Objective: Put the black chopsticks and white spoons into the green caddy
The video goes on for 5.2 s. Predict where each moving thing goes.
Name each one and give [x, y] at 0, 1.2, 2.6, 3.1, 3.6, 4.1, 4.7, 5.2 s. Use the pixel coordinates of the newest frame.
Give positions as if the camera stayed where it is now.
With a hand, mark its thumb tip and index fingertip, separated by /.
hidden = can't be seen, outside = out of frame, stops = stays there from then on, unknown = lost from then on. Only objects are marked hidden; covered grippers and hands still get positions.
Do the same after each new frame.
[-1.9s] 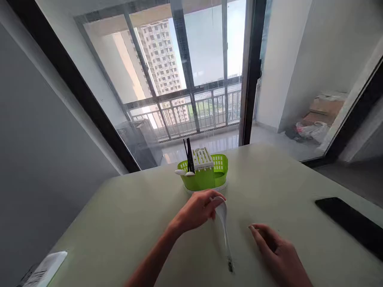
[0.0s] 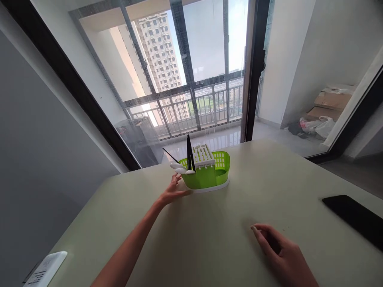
green utensil caddy: [205, 171] [234, 150] [232, 153] [232, 153] [232, 153] [232, 153] [232, 153] [229, 156]
left hand: [190, 191]/[184, 172] [230, 168]/[211, 154] unknown

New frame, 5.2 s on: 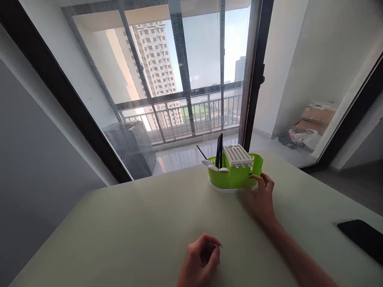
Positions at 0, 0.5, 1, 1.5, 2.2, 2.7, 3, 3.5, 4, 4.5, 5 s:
green utensil caddy: [235, 171] [221, 177] [198, 192] [195, 195] [198, 197] stops
bundle of black chopsticks: [220, 152] [220, 152] [220, 152] [220, 152] [220, 152] [193, 163] [175, 171] [171, 172] [134, 161] [88, 270] outside
left hand: [222, 247]/[221, 251] [222, 247]/[221, 251] [219, 247]/[220, 249] [220, 249]/[220, 250] [144, 192]/[148, 193] unknown
right hand: [247, 187]/[249, 178] [237, 191]/[235, 185] [222, 204]/[214, 198] [223, 204]/[216, 194] [229, 199]/[232, 191] [231, 199]/[234, 190] [231, 197]/[234, 189] [230, 198]/[233, 190] [230, 199]/[232, 192] [230, 201]/[232, 195] [230, 203]/[232, 197]

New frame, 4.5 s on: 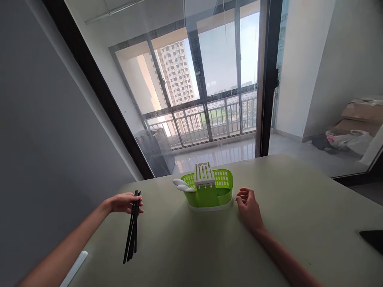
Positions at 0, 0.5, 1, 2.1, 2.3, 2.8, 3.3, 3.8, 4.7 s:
bundle of black chopsticks: [132, 226] [126, 252] [124, 256] [132, 257] stops
bunch of white spoons: [183, 186] [183, 186] [183, 186] [183, 186] [183, 186] [184, 186] [184, 183] [187, 184] [189, 177]
left hand: [144, 197]/[140, 201] [146, 217]/[139, 221] [148, 225]/[138, 226] [194, 201]/[194, 184] [197, 198]/[197, 188] [189, 191]/[194, 185] [190, 186]/[192, 176] [192, 183]/[191, 186] [189, 166]/[189, 170]

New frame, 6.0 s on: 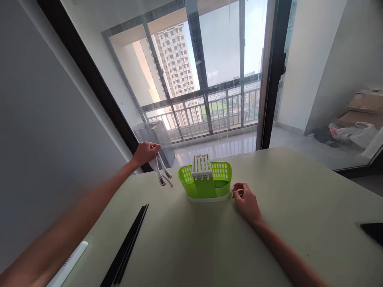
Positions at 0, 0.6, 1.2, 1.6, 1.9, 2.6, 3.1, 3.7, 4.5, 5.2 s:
green utensil caddy: [206, 180] [206, 180] [206, 180] [206, 180] [206, 180] [206, 180] [206, 180] [181, 178] [159, 181] [155, 179]
bunch of white spoons: [162, 170] [152, 216] [157, 227] [159, 231] [160, 232] [161, 236] [162, 225] stops
left hand: [159, 147]/[154, 155] [159, 192]/[150, 196] [164, 200]/[157, 203] [168, 202]/[163, 209] [170, 201]/[167, 209] [174, 200]/[169, 208] [196, 174]/[196, 161] [173, 174]/[178, 167] [163, 191]/[164, 177] [239, 216]/[240, 213]

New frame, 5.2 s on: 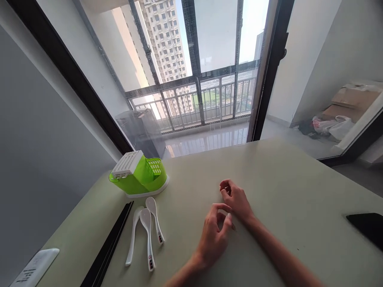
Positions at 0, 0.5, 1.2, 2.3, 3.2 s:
left hand: [232, 216]/[233, 212] [238, 224]/[239, 225] [238, 232]/[236, 230] [238, 230]/[231, 231] [167, 240]/[159, 245]

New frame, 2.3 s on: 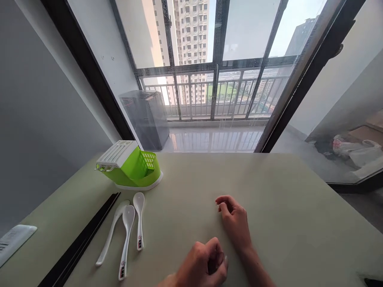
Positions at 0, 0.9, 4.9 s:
left hand: [227, 267]/[218, 267] [139, 265]/[130, 267] unknown

